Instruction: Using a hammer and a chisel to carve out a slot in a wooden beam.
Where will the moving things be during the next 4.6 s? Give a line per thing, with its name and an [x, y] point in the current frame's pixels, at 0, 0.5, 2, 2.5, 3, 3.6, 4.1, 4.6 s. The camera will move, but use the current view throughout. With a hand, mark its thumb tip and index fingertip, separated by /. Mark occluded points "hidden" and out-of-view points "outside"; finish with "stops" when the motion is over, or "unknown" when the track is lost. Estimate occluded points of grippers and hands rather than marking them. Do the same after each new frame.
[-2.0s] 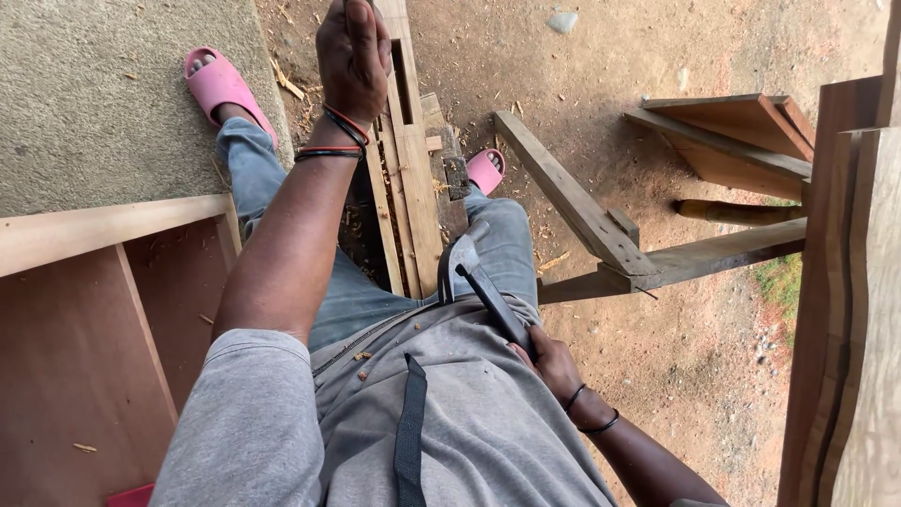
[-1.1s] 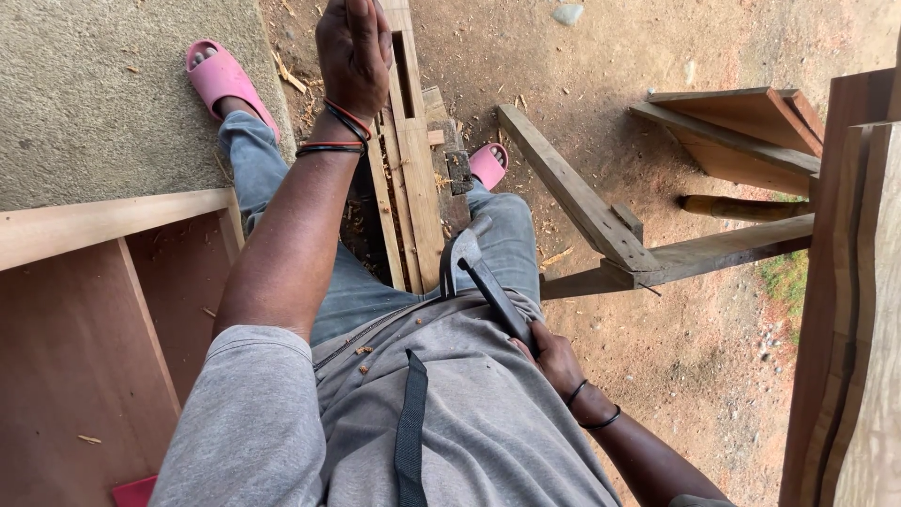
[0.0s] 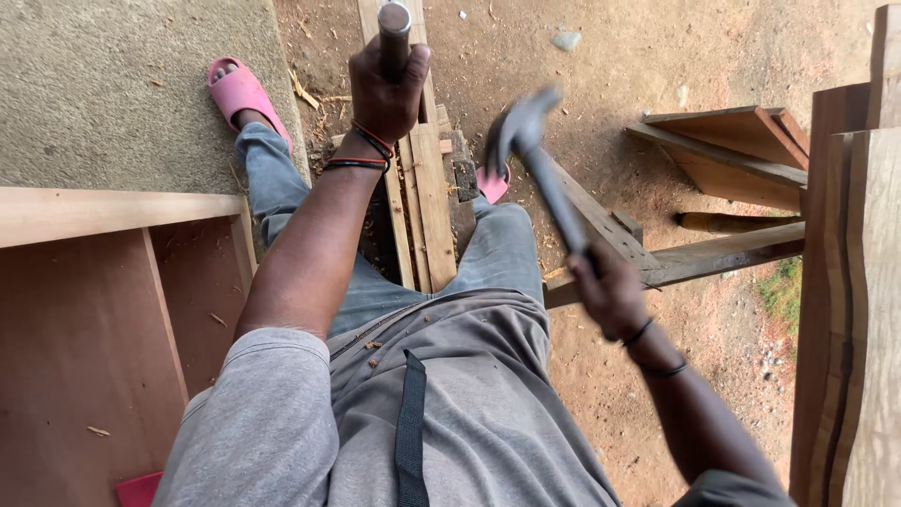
black-handled claw hammer: [549, 190] [481, 78] [456, 129] [465, 125] [538, 273] [486, 313] [493, 308] [493, 303]
metal-capped wood chisel: [393, 56] [410, 65] [393, 94] [400, 88] [393, 64] [358, 14] [357, 20] [371, 46]
left hand: [426, 48]/[418, 53] [442, 59]/[426, 64] [423, 82]/[422, 86] [430, 79]/[424, 78] [416, 59]/[413, 73] outside/[383, 21] outside/[373, 31] [345, 13]/[377, 44]
right hand: [571, 260]/[578, 266] [523, 187]/[548, 182] [510, 202]/[537, 191] [507, 203]/[536, 194] [551, 333]/[563, 331] [519, 367]/[530, 349] [519, 361]/[530, 349] [519, 356]/[530, 342]

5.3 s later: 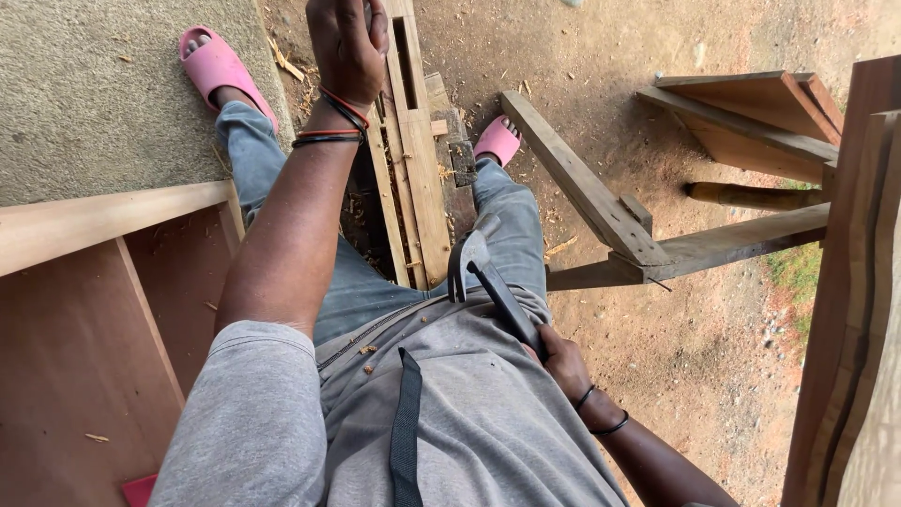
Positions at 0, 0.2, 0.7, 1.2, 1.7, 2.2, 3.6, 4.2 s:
black-handled claw hammer: [497, 290] [497, 291] [501, 289] [502, 288] [526, 220] [761, 112] outside [446, 88]
metal-capped wood chisel: [365, 17] [365, 21] [362, 22] [347, 22] [370, 21] [378, 19] [385, 29] [379, 49]
left hand: outside/[375, 25] outside/[374, 29] outside/[370, 18] outside/[359, 31] [409, 5]/outside [412, 11]/[400, 20] [419, 32]/[402, 48] [412, 37]/[412, 45]
right hand: [520, 345]/[532, 335] [521, 346]/[534, 336] [521, 346]/[537, 338] [523, 344]/[537, 337] [534, 288]/[562, 290] [626, 91]/[636, 100] [745, 34]/[704, 43] [490, 180]/[528, 170]

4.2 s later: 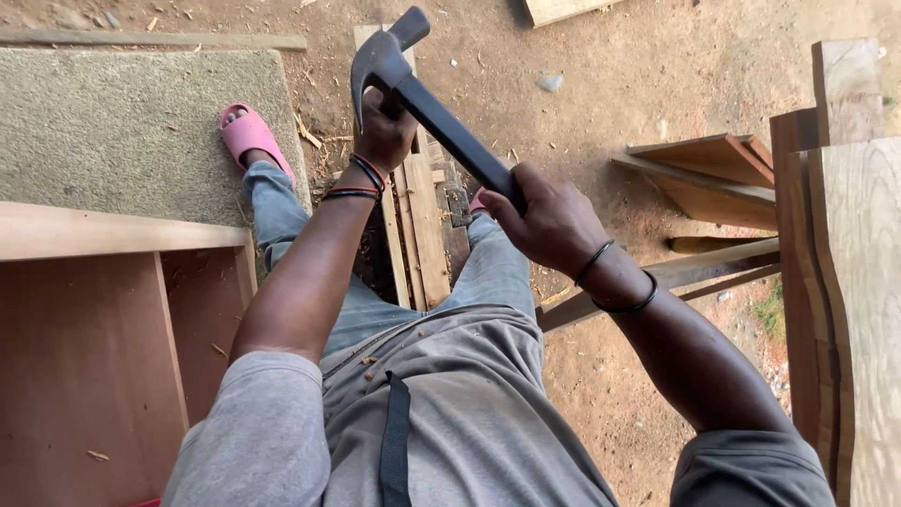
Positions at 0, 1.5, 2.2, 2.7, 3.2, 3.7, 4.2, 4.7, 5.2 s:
black-handled claw hammer: [446, 130] [494, 319] [496, 319] [497, 317] [497, 318] [520, 264] [644, 66] [622, 36] [446, 143]
metal-capped wood chisel: [391, 108] [384, 68] [390, 74] [392, 76] [392, 78] [385, 77] [402, 91] [400, 94] [393, 123]
left hand: [418, 99]/[418, 106] [363, 52]/[394, 89] [372, 56]/[396, 90] [372, 55]/[397, 93] [375, 61]/[398, 96] [412, 61]/[404, 73] [427, 80]/[419, 84] [427, 84]/[416, 95] [416, 101]/[415, 93]
right hand: [482, 201]/[514, 195] [523, 377]/[529, 363] [521, 379]/[529, 364] [522, 377]/[530, 363] [523, 377]/[533, 364] [533, 319]/[552, 321] [639, 142]/[602, 151] [604, 135]/[609, 147] [492, 215]/[519, 203]

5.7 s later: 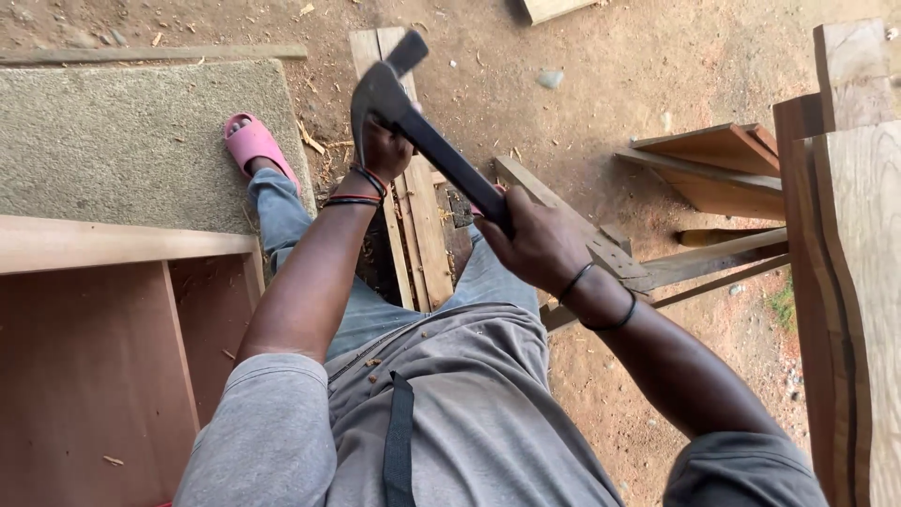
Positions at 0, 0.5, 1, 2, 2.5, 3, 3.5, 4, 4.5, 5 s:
black-handled claw hammer: [443, 154] [442, 142] [487, 181] [481, 312] [483, 311] [485, 310] [484, 310] [493, 299] [832, 122] [463, 67]
metal-capped wood chisel: [393, 132] [387, 121] [404, 169] [367, 102] [375, 62] [376, 65] [376, 67] [403, 65] [395, 63] [397, 74]
left hand: [412, 114]/[414, 114] [410, 107]/[412, 110] [428, 151]/[415, 163] [336, 25]/[367, 63] [359, 35]/[380, 67] [359, 39]/[379, 62] [358, 41]/[380, 67] [424, 60]/[423, 55] [419, 58]/[410, 68] [420, 70]/[413, 72]
right hand: [488, 213]/[510, 203] [487, 207]/[520, 200] [511, 252]/[531, 251] [512, 346]/[535, 346] [510, 345]/[535, 346] [511, 344]/[535, 346] [509, 343]/[533, 346] [517, 341]/[536, 343] [752, 136]/[760, 126] [529, 153]/[545, 145]

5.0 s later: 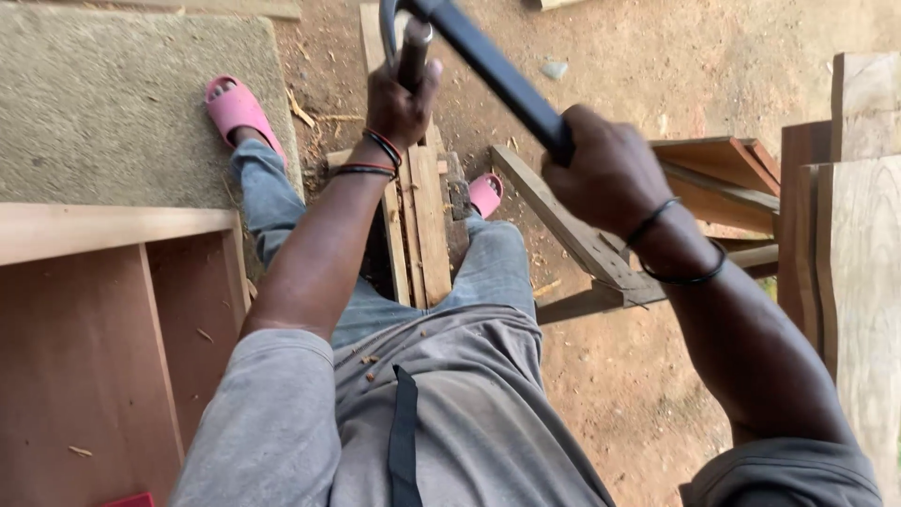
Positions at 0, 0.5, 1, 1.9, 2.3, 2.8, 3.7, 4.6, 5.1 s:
black-handled claw hammer: [489, 65] [548, 55] [476, 104] [481, 320] [493, 315] [494, 314] [494, 311] [725, 29] [626, 24]
metal-capped wood chisel: [412, 62] [413, 63] [411, 95] [401, 59] [405, 51] [407, 56] [404, 52] [416, 67] [415, 74]
left hand: [439, 60]/[429, 61] [438, 62]/[427, 75] [436, 85]/[428, 53] [380, 10]/[411, 63] [388, 27]/[405, 62] [390, 31]/[408, 61] [400, 38]/[415, 75] [440, 58]/[430, 63] [440, 63]/[432, 64]
right hand: [550, 163]/[567, 156] [551, 125]/[573, 116] [536, 194]/[547, 183] [513, 364]/[530, 361] [516, 359]/[532, 358] [516, 358]/[531, 358] [516, 356]/[531, 356] [721, 99]/[657, 119] [629, 112]/[625, 132]

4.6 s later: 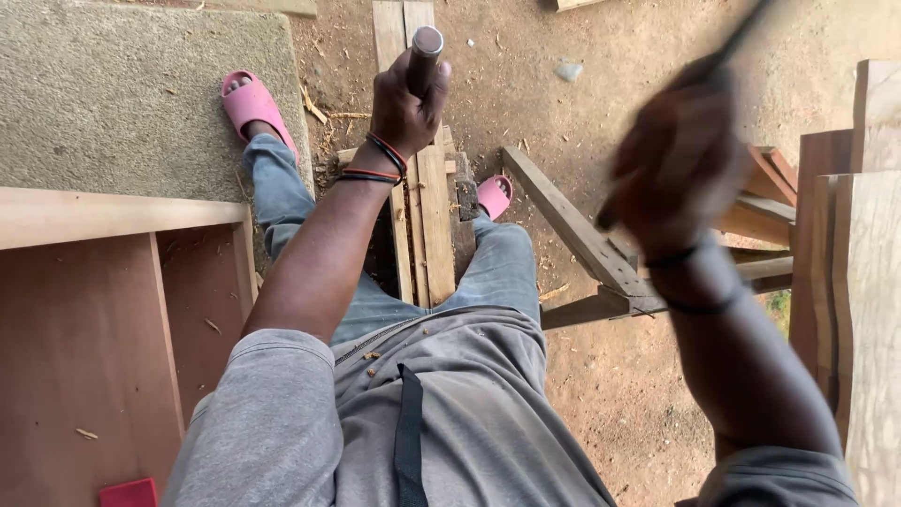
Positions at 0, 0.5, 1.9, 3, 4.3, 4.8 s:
black-handled claw hammer: [732, 45] [631, 37] [471, 141] [505, 307] [505, 305] [505, 296]
metal-capped wood chisel: [421, 73] [420, 80] [409, 106] [387, 33] [394, 39] [405, 43]
left hand: [445, 65]/[435, 70] [445, 70]/[437, 71] [433, 94]/[431, 96] [417, 14]/[398, 44] [422, 21]/[403, 54] [436, 30]/[428, 50]
right hand: [726, 116]/[661, 134] [633, 126]/[628, 146] [503, 215]/[535, 219] [519, 356]/[533, 358] [519, 357]/[534, 360] [522, 344]/[535, 353]

